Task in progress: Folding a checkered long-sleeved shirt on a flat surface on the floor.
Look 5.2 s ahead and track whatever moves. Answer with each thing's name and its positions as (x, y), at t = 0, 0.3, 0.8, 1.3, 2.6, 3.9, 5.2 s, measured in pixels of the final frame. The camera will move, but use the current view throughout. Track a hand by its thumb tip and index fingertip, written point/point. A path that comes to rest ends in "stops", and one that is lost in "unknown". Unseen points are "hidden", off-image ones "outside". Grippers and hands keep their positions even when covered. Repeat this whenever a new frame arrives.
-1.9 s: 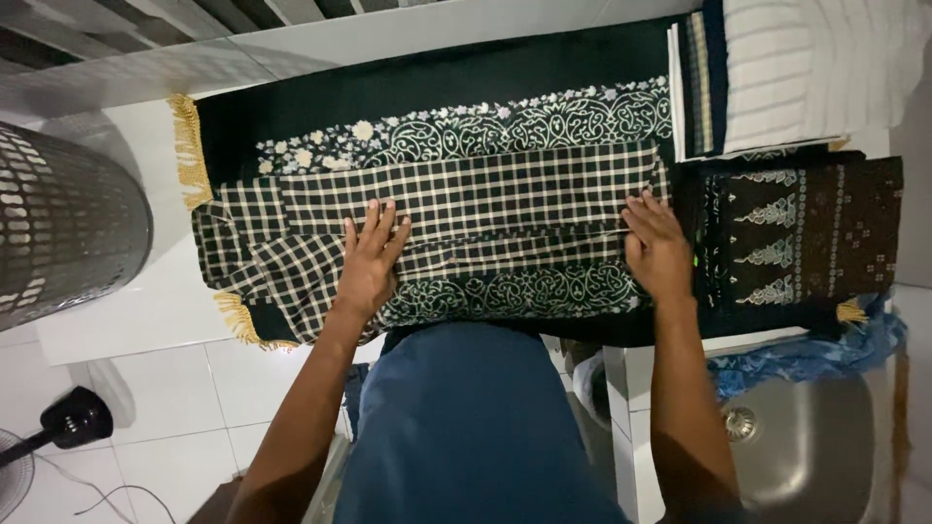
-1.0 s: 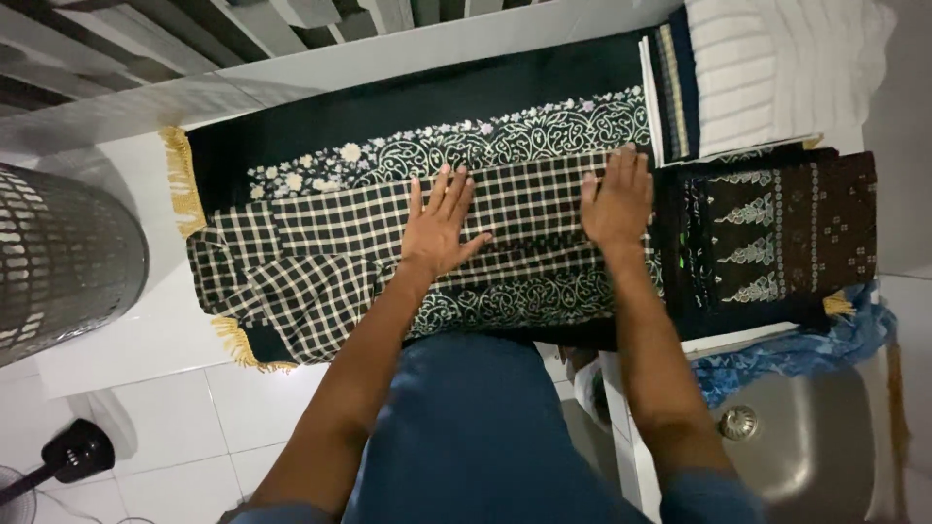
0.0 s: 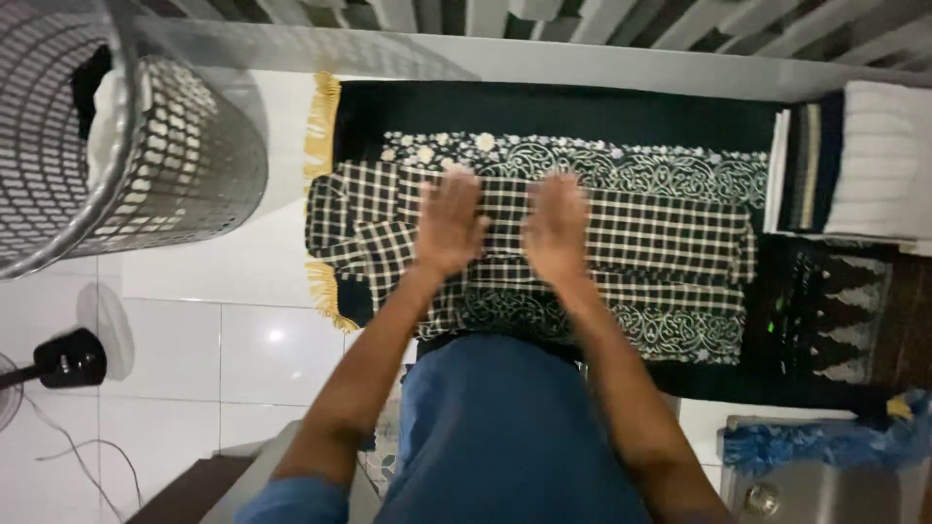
left hand: (483, 215)/(469, 175) (418, 197)/(396, 148) (442, 210)/(430, 164) (357, 275)/(341, 275) (484, 362)/(473, 348) (490, 259)/(484, 240) (401, 199)/(380, 200)
right hand: (541, 214)/(556, 182) (546, 213)/(575, 175) (470, 208)/(482, 169) (519, 249)/(528, 238) (492, 303)/(492, 271) (658, 300)/(668, 285) (728, 263)/(751, 245)

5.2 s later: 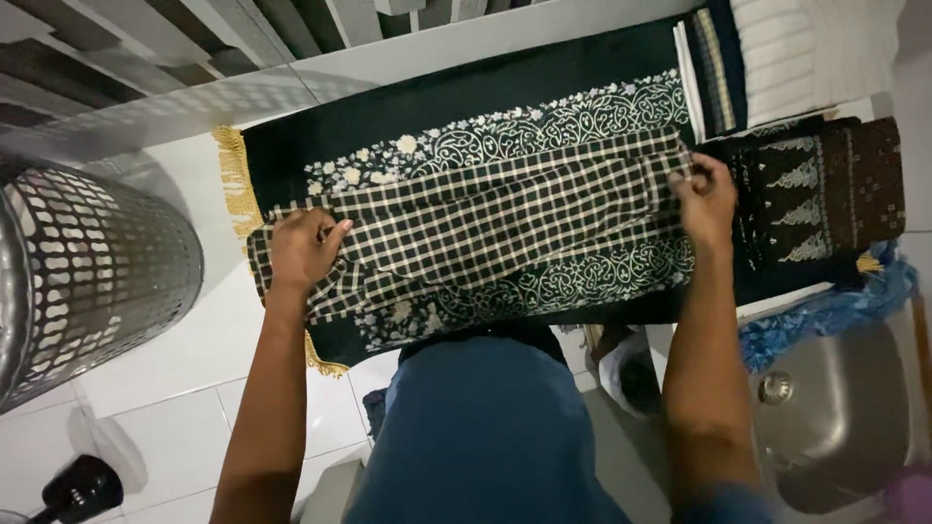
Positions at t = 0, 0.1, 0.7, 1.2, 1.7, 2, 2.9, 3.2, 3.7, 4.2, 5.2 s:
left hand: (350, 224)/(329, 231) (349, 224)/(327, 230) (336, 236)/(328, 226) (335, 211)/(318, 211) (336, 206)/(315, 207) (425, 219)/(401, 191) (403, 209)/(359, 183) (402, 209)/(358, 182) (460, 205)/(424, 171) (374, 213)/(328, 188) (350, 235)/(330, 241)
right hand: (679, 185)/(693, 161) (679, 190)/(692, 160) (656, 172)/(669, 175) (682, 155)/(696, 156) (694, 152)/(704, 152) (651, 165)/(678, 133) (529, 193)/(550, 158) (521, 200)/(538, 159) (534, 190)/(545, 152) (616, 164)/(637, 137) (478, 264)/(475, 231)

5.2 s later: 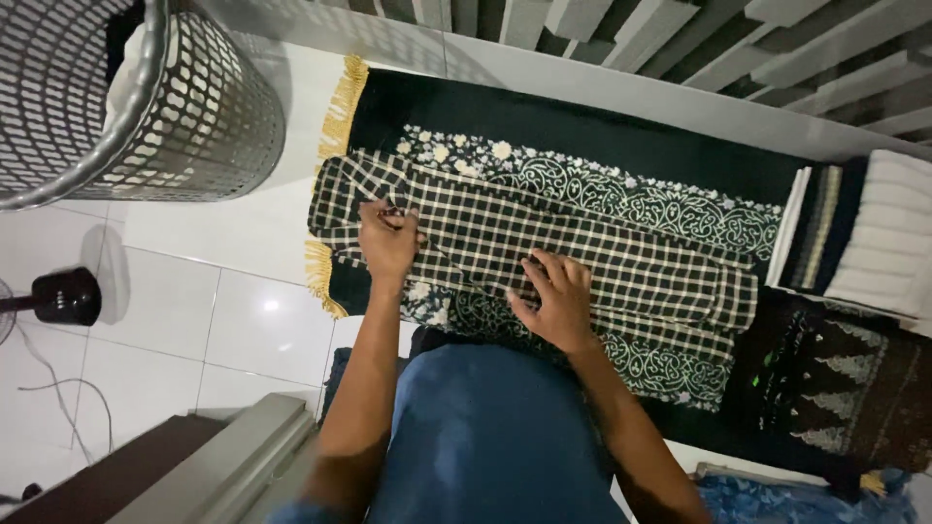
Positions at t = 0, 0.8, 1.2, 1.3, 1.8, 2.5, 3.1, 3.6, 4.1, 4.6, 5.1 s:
black and cream checkered shirt: (527, 250) (530, 252) (536, 252) (531, 252) (533, 258) (539, 253) (544, 253) (523, 247) (530, 253) (532, 259) (478, 243)
left hand: (412, 209)/(392, 204) (490, 207)/(466, 163) (458, 201)/(455, 173) (433, 191)/(428, 161) (401, 185)/(400, 170) (452, 202)/(451, 167) (483, 213)/(452, 168) (577, 257)/(571, 213) (627, 298)/(631, 251) (637, 301)/(641, 254) (511, 225)/(553, 232)
right hand: (511, 292)/(524, 261) (614, 245)/(638, 224) (645, 256)/(657, 235) (674, 258)/(685, 241) (714, 276)/(725, 274) (727, 285)/(744, 262) (704, 289)/(733, 269) (711, 298)/(753, 298) (722, 300)/(738, 301) (710, 299)/(734, 297) (609, 272)/(638, 248)

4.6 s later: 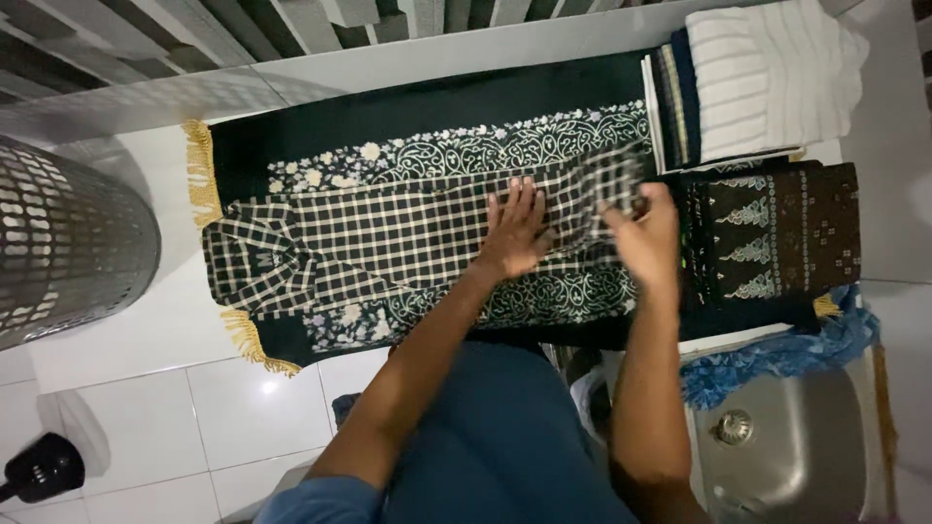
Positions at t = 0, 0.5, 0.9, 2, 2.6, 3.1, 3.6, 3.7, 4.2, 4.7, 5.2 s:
black and cream checkered shirt: (430, 236) (373, 241) (372, 237) (374, 251) (372, 242) (367, 246) (363, 252) (364, 250) (365, 247) (374, 245) (369, 235)
left hand: (550, 235)/(537, 191) (403, 212)/(449, 204) (433, 238)/(428, 238) (468, 243)/(439, 197) (448, 235)/(423, 234) (421, 242)/(400, 233) (447, 244)/(443, 208) (452, 242)/(444, 202) (461, 237)/(436, 193) (468, 237)/(444, 200) (489, 226)/(471, 187)
right hand: (601, 206)/(620, 196) (507, 219)/(524, 187) (478, 224)/(497, 192) (513, 206)/(523, 173) (490, 228)/(501, 196) (484, 232)/(499, 197) (458, 241)/(462, 206) (462, 237)/(470, 198) (500, 214)/(504, 184) (538, 192)/(542, 165) (500, 183)/(496, 173)

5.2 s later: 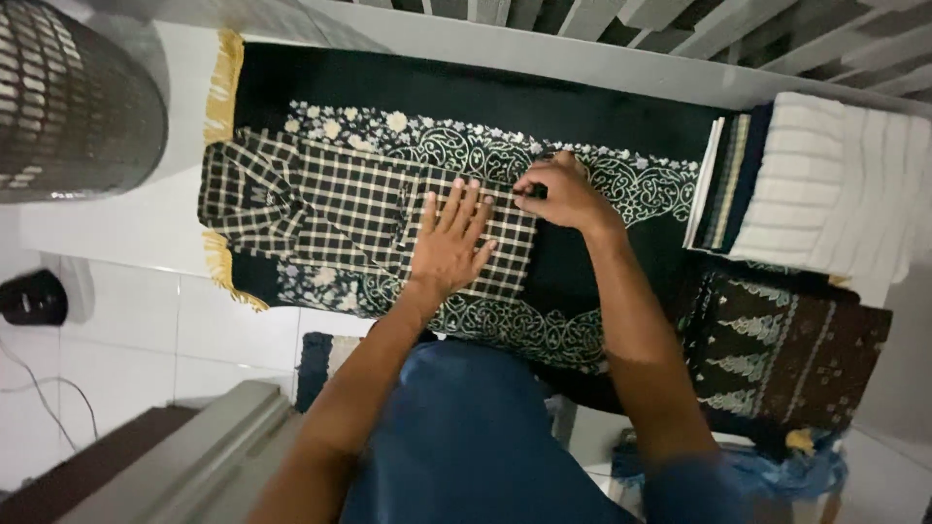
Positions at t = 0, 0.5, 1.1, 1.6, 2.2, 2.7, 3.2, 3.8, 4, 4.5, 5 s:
black and cream checkered shirt: (368, 213) (366, 215) (375, 209) (367, 212) (363, 211) (311, 197) (306, 205) (273, 203) (282, 204) (295, 205) (291, 199)
left hand: (493, 242)/(488, 196) (481, 239)/(465, 190) (488, 224)/(477, 179) (473, 234)/(459, 187) (464, 232)/(454, 184) (318, 206)/(351, 190) (274, 196)/(304, 181) (252, 195)/(247, 156) (284, 200)/(277, 155) (293, 200)/(273, 149) (373, 213)/(378, 164)
right hand: (518, 202)/(519, 189) (519, 193)/(528, 186) (506, 222)/(522, 185) (522, 239)/(531, 237) (512, 237)/(533, 253) (337, 215)/(361, 181) (316, 215)/(346, 177) (311, 209)/(324, 170) (299, 212)/(316, 170) (391, 188)/(416, 157) (370, 281)/(370, 253)

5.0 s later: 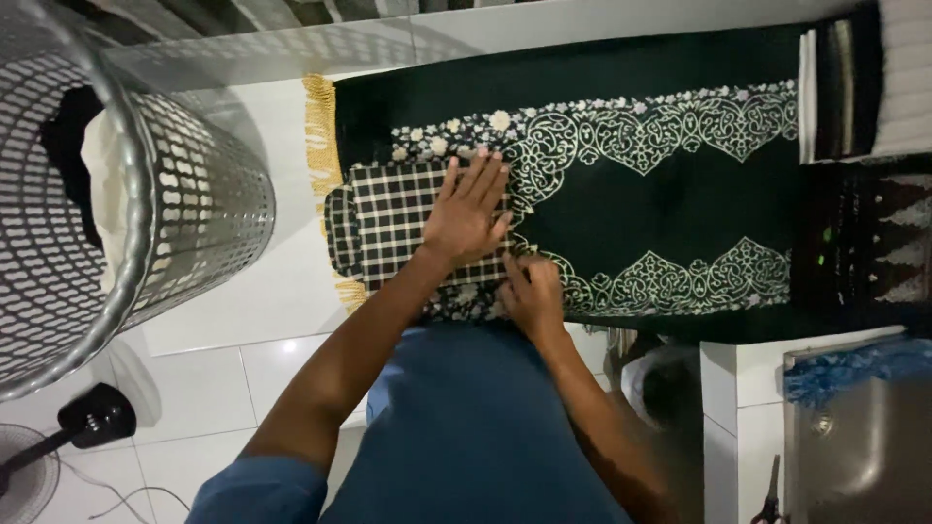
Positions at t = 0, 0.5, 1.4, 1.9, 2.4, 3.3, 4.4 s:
black and cream checkered shirt: (421, 221) (421, 222) (428, 227) (422, 226) (489, 183) (488, 207) (491, 197)
left hand: (508, 213)/(503, 166) (481, 217)/(472, 176) (428, 251)/(391, 205) (420, 250)/(405, 231) (389, 143)/(431, 132) (426, 158)/(409, 143) (452, 129)/(432, 100)
right hand: (505, 282)/(505, 253) (513, 252)/(512, 229) (496, 208)/(522, 181) (455, 236)/(454, 206) (495, 269)/(484, 263) (532, 140)/(534, 135) (504, 120)/(510, 88)

